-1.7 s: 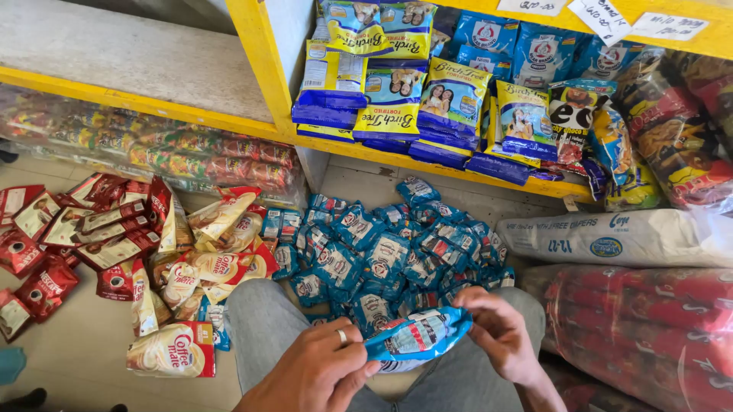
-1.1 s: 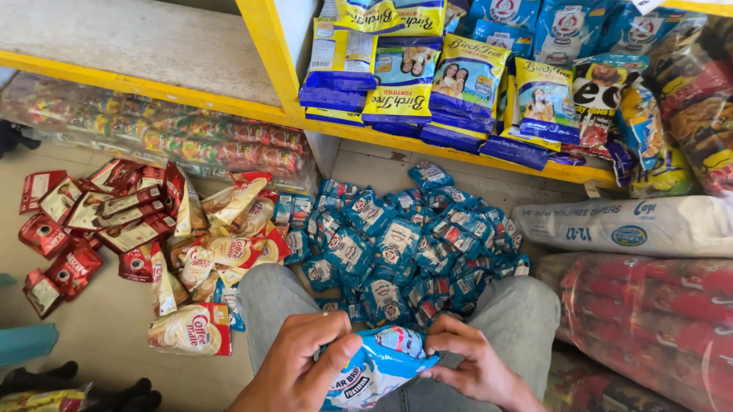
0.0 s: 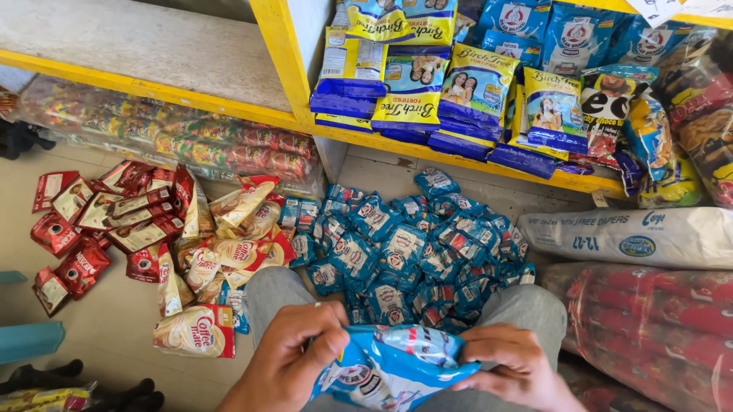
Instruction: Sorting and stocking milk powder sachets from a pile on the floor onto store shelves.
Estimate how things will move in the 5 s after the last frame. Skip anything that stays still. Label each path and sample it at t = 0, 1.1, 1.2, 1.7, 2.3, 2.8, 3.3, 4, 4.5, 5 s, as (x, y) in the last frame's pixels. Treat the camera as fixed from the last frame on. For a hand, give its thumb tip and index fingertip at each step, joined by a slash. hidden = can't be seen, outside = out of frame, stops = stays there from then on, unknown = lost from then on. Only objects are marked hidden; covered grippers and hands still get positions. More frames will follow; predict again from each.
blue Bear Brand milk powder pouch: (392, 366) (420, 373) (405, 360) (401, 385) (435, 267) (442, 287) (426, 289) (456, 281) (455, 287) (482, 295)
left hand: (342, 340)/(328, 354) (410, 401)/(386, 384) (405, 394)/(382, 380) (377, 402)/(380, 377) (432, 339)/(391, 295) (382, 305)/(380, 296) (358, 277)/(360, 271) (398, 293)/(397, 302) (447, 338)/(452, 329) (441, 350)/(446, 340)
right hand: (462, 392)/(469, 360) (491, 398)/(483, 328) (466, 411)/(467, 333) (442, 343)/(359, 338) (469, 285)/(451, 255) (522, 270)/(480, 254) (488, 260)/(487, 257) (518, 255)/(515, 252) (469, 267)/(428, 268) (488, 261)/(440, 272)

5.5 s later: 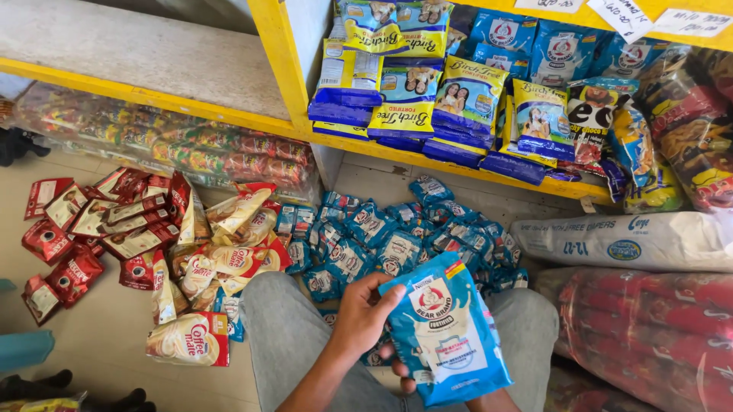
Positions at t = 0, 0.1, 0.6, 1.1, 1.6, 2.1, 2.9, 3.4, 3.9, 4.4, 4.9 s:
blue Bear Brand milk powder pouch: (444, 330) (434, 318) (384, 272) (381, 268) (383, 275) (404, 287) (412, 300) (421, 308) (412, 325) (388, 356) (392, 369)
left hand: (402, 291)/(403, 292) (394, 282)/(394, 288) (371, 266)/(371, 279) (364, 266)/(369, 279) (358, 276)/(351, 293) (386, 324)/(369, 334) (377, 304)/(357, 288) (372, 298)/(365, 285) (364, 333)/(357, 325) (356, 335)/(344, 329) (350, 345)/(340, 337)
right hand: (461, 297)/(401, 315) (451, 305)/(405, 311) (415, 319)/(393, 316) (408, 324)/(407, 309) (424, 313)/(427, 311) (446, 310)/(455, 302) (470, 291)/(451, 279) (484, 297)/(467, 283) (474, 315)/(473, 298) (433, 371)/(446, 331) (441, 404)/(426, 344)

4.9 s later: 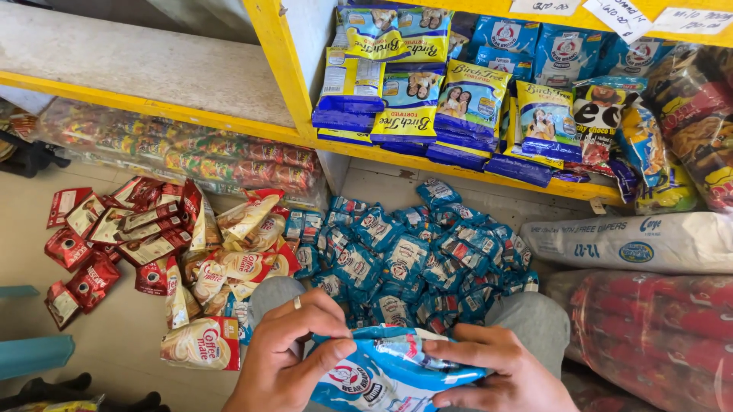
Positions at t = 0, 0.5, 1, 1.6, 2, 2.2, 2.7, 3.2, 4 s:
blue Bear Brand milk powder pouch: (395, 371) (395, 366) (421, 375) (419, 363) (399, 388) (409, 389) (424, 385) (413, 372) (393, 285)
left hand: (352, 346)/(342, 337) (351, 344)/(342, 338) (375, 404)/(418, 359) (369, 382)/(355, 365) (373, 390)/(350, 379) (368, 394)/(350, 385) (375, 360)/(358, 370) (362, 327)/(360, 339) (375, 223)/(378, 234)
right hand: (446, 407)/(430, 346) (450, 389)/(441, 350) (475, 398)/(469, 365) (489, 382)/(483, 358) outside/(438, 384) outside/(464, 392) (515, 403)/(521, 385) (517, 376)/(512, 370) (442, 324)/(429, 307)

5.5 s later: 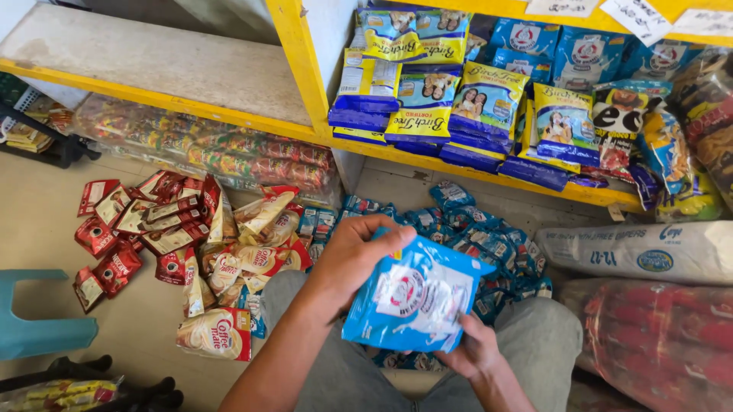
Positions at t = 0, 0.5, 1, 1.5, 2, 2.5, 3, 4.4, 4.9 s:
blue Bear Brand milk powder pouch: (416, 293) (448, 262) (411, 267) (413, 261) (433, 257) (424, 252) outside outside outside
left hand: (409, 234)/(408, 244) (397, 258)/(374, 280) (367, 253)/(348, 281) (416, 303)/(407, 281) (412, 273)/(375, 222) (405, 260)/(402, 237) outside outside outside
right hand: (476, 316)/(432, 288) (478, 293)/(454, 270) (454, 285)/(427, 279) (444, 276)/(417, 275) (451, 284)/(431, 272) (442, 299)/(442, 264) (528, 83)/(521, 53) outside outside

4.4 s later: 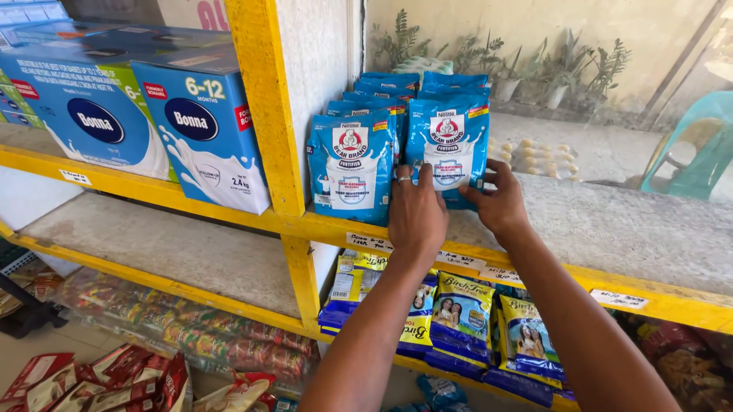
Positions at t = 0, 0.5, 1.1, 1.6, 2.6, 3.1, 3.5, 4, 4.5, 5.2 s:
left hand: (436, 196)/(425, 165) (450, 201)/(429, 160) (448, 201)/(432, 166) (453, 212)/(435, 167) (437, 199)/(436, 176) (435, 200)/(442, 177) (444, 225)/(437, 214) (451, 227)/(437, 222) (454, 221)/(436, 222) (460, 221)/(448, 167)
right hand: (462, 190)/(480, 163) (459, 190)/(479, 172) (457, 192)/(473, 177) (455, 200)/(476, 191) (454, 206)/(484, 192) (453, 202)/(482, 191) (451, 204)/(478, 192) (450, 202)/(473, 192) (446, 205)/(473, 189) (457, 182)/(480, 197)

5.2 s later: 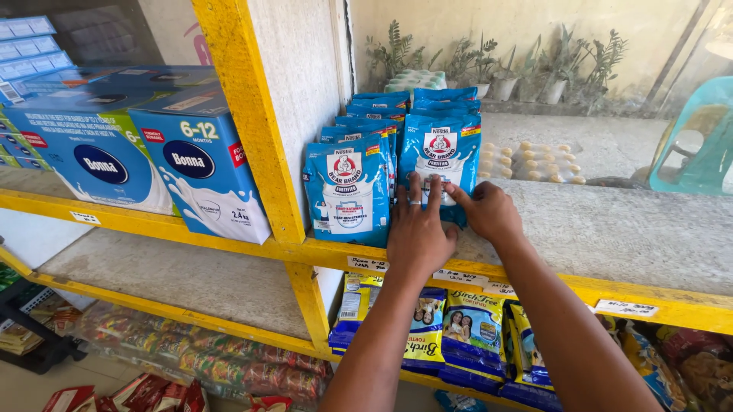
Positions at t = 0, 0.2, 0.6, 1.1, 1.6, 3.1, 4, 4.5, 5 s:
blue Bear Brand milk powder pouch: (440, 164) (441, 163) (442, 164) (416, 252) stops
left hand: (452, 227)/(435, 175) (452, 229)/(436, 175) (454, 231)/(436, 174) (453, 214)/(430, 179) outside outside outside outside outside
right hand: (447, 188)/(473, 201) (444, 188)/(473, 210) (445, 187)/(482, 192) (463, 199)/(490, 188) outside outside outside outside outside

